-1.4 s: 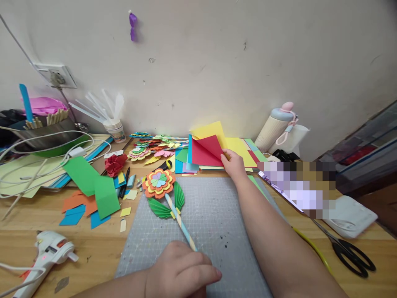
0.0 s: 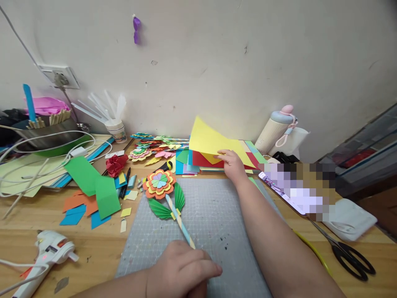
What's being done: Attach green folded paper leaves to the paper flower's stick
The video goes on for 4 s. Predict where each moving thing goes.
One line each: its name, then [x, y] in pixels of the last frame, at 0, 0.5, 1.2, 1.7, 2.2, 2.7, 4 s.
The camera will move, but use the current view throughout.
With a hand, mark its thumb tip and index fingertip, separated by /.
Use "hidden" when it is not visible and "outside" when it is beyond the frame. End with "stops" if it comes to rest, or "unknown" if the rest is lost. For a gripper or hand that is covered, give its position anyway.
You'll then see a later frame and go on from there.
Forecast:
large yellow paper sheet: [219, 145] [220, 148] [219, 145] [219, 136] [237, 118] [262, 109] [218, 147]
red paper sheet: [203, 161] [203, 161] [213, 155] hidden hidden hidden [203, 159]
blue paper sheet: [190, 156] [190, 156] [205, 153] [210, 144] [224, 133] [242, 127] [190, 156]
right hand: [224, 159]/[214, 157] [215, 163]/[212, 156] [217, 160]/[215, 153] [225, 155]/[226, 153] [239, 149]/[240, 152] [252, 147]/[253, 152] [212, 165]/[213, 157]

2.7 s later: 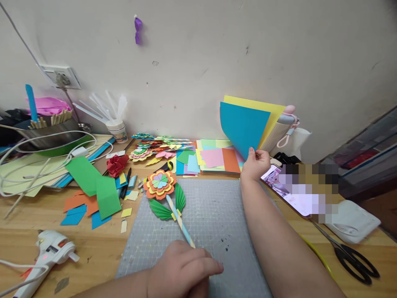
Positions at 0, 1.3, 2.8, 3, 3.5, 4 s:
large yellow paper sheet: [264, 109] [219, 147] [221, 144] [220, 137] [239, 112] [246, 111]
blue paper sheet: [244, 127] [191, 157] [210, 145] [212, 142] [232, 128] [237, 128]
left hand: [209, 277]/[223, 273] [209, 275]/[224, 270] [207, 277]/[223, 273] [206, 277]/[223, 271] [200, 212]/[211, 198] [205, 147]/[203, 146]
right hand: [253, 148]/[254, 152] [213, 166]/[214, 158] [225, 155]/[223, 154] [227, 154]/[225, 152] [240, 150]/[237, 148] [241, 149]/[239, 149]

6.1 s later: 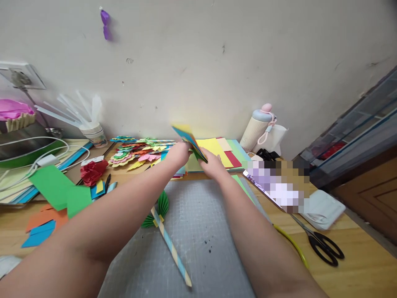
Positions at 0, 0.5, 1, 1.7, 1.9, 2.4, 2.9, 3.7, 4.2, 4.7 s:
large yellow paper sheet: [205, 145] [199, 150] [199, 150] [198, 152] [199, 151] [200, 133] [208, 145] [218, 117] [212, 147] [238, 124]
red paper sheet: hidden [191, 165] [191, 165] [191, 165] [191, 165] [191, 165] [191, 165] [191, 165] [192, 153] [218, 123]
blue paper sheet: [187, 139] [166, 154] [166, 154] [166, 154] [166, 154] [166, 154] [166, 154] [166, 154] [166, 154] [199, 154]
dark red pencil: hidden [247, 229] [247, 229] [229, 213] stops
left hand: [192, 152]/[195, 149] [188, 152]/[186, 150] unknown

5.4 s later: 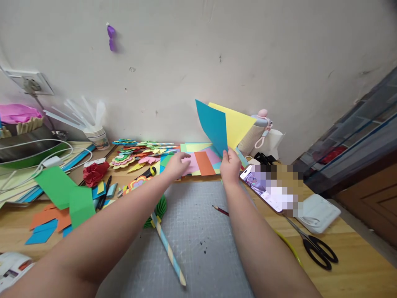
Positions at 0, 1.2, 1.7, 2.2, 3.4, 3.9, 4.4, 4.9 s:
large yellow paper sheet: [237, 125] [254, 119] [212, 133] [210, 154] outside outside outside outside
paper flower with green leaves on a stick: [153, 214] [153, 214] [153, 214] [153, 214] [153, 214] [153, 214] [141, 222] [194, 170]
red paper sheet: hidden [201, 112] [194, 141] [189, 164] [203, 175] stops
blue paper sheet: [213, 126] [223, 125] [198, 141] hidden [175, 163] stops
orange paper strip: [204, 163] [187, 152] [192, 155] hidden hidden hidden hidden hidden
right hand: [226, 151]/[222, 146] [238, 146]/[233, 145] [218, 156]/[214, 152] [207, 172]/[202, 168] outside outside/[206, 293] [168, 268]/[176, 263] [204, 214]/[208, 211]

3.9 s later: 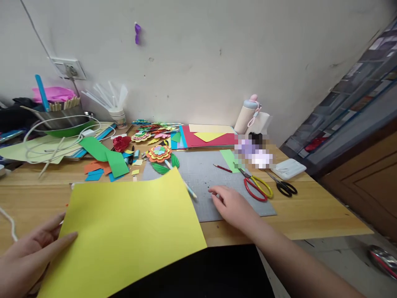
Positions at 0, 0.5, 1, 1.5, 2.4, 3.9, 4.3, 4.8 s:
large yellow paper sheet: [124, 232] [128, 234] [133, 236] [159, 208] [170, 209] [184, 193] [184, 191] [192, 193]
paper flower with green leaves on a stick: [166, 162] [164, 164] [200, 134] [205, 135] stops
dark red pencil: [223, 168] [223, 168] [223, 168] [223, 168] [242, 165] [252, 172] stops
red-handled scissors: [251, 185] [251, 185] [251, 185] [251, 185] [251, 185] [272, 197] [277, 197] [277, 197]
yellow-handled scissors: [259, 184] [259, 184] [259, 184] hidden hidden [280, 194] [286, 195] [286, 195]
right hand: [215, 196]/[209, 194] [184, 189]/[188, 190] [207, 160]/[209, 162] [219, 146]/[223, 149] [246, 170]/[248, 173] [274, 196]/[275, 194] [236, 206]/[231, 186] [214, 214]/[200, 207]

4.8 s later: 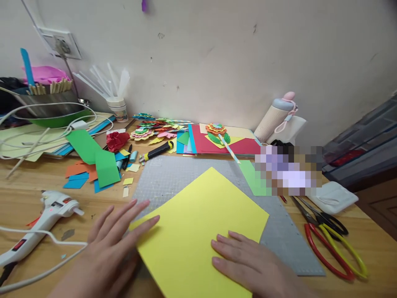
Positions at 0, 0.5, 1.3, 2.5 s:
large yellow paper sheet: [202, 232] [205, 228] [209, 216] [211, 210]
left hand: [135, 249]/[151, 225] [176, 221]/[180, 217] [165, 206]/[171, 214] [169, 215]/[172, 214]
right hand: [238, 281]/[214, 263] [236, 276]/[222, 255] [234, 232]/[206, 226] [223, 253]/[205, 215]

